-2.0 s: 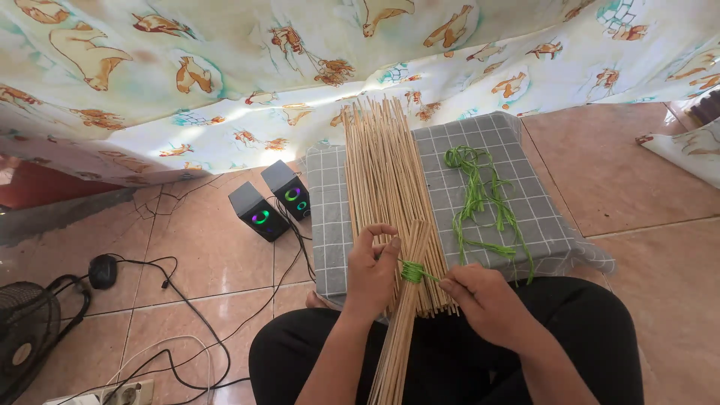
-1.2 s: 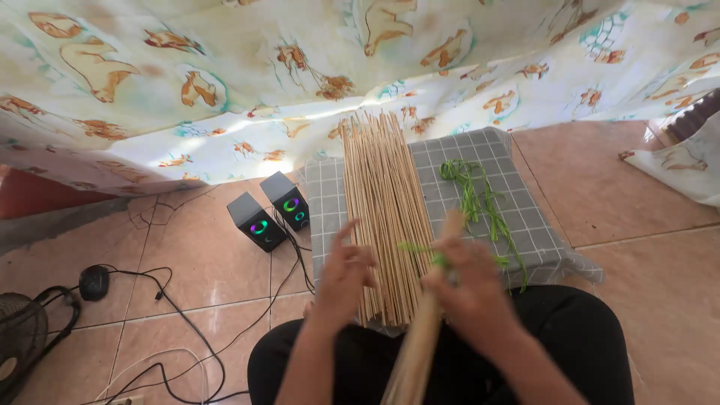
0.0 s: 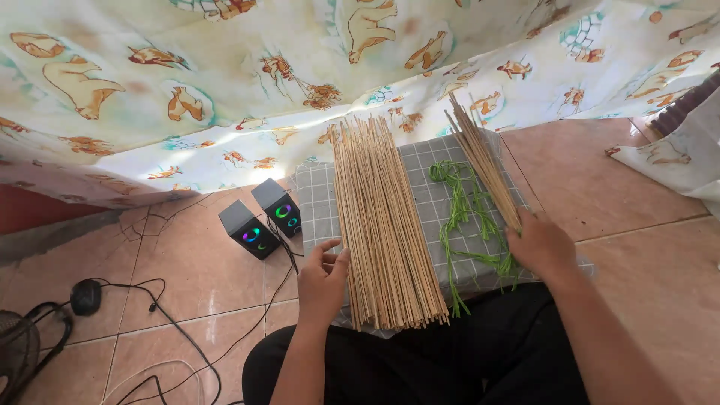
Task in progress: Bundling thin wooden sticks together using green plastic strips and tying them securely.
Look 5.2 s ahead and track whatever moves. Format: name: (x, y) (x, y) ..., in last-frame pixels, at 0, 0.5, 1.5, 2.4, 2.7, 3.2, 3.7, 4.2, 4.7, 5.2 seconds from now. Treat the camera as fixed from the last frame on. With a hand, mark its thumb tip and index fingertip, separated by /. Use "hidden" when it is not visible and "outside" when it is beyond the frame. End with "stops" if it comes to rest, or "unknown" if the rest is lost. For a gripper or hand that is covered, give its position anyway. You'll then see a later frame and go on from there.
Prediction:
untied handful of wooden sticks: hidden hidden hidden hidden hidden (416, 223) (417, 224) (417, 225) (419, 223) (399, 224)
pile of loose wooden sticks: (382, 223) (382, 223) (382, 222) (385, 222) (382, 221) (369, 224) (369, 224) (369, 224) (369, 224) (364, 229)
left hand: (348, 252)/(341, 245) (404, 269)/(396, 247) (403, 276)/(395, 250) (406, 277)/(401, 249) (405, 278)/(400, 250) (406, 280)/(400, 249) (407, 279)/(403, 252) (405, 282)/(402, 251) (407, 284)/(403, 252) (390, 263)/(379, 244)
right hand: (512, 231)/(522, 211) (438, 271)/(454, 238) (427, 296)/(433, 254) (427, 299)/(435, 256) (421, 296)/(435, 255) (429, 297)/(435, 260) (428, 294)/(431, 266) (437, 294)/(431, 265) (433, 310)/(422, 286) (432, 326)/(419, 284)

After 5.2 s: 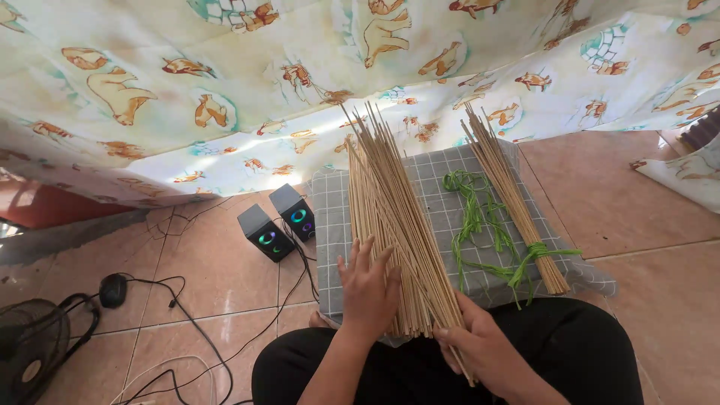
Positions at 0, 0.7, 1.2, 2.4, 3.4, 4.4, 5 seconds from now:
untied handful of wooden sticks: (412, 231) (357, 200) (438, 148) (519, 157) (529, 145) (499, 178) (466, 185)
left hand: (402, 268)/(392, 250) (428, 250)/(431, 251) (460, 225)/(453, 232) (461, 246)/(443, 267) (476, 270)/(453, 286) (396, 262)/(378, 259) (390, 260)/(380, 269)
right hand: (443, 332)/(431, 291) (427, 341)/(412, 305) (471, 279)/(463, 263) (436, 206)/(448, 206) (450, 206)/(453, 201) (450, 257)/(447, 248) (440, 266)/(436, 259)

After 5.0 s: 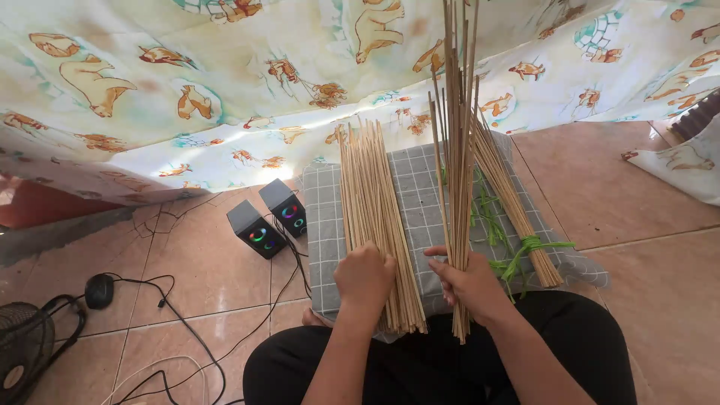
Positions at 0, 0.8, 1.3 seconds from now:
left hand: (382, 258)/(372, 267) (360, 253)/(355, 242) (357, 254)/(350, 249)

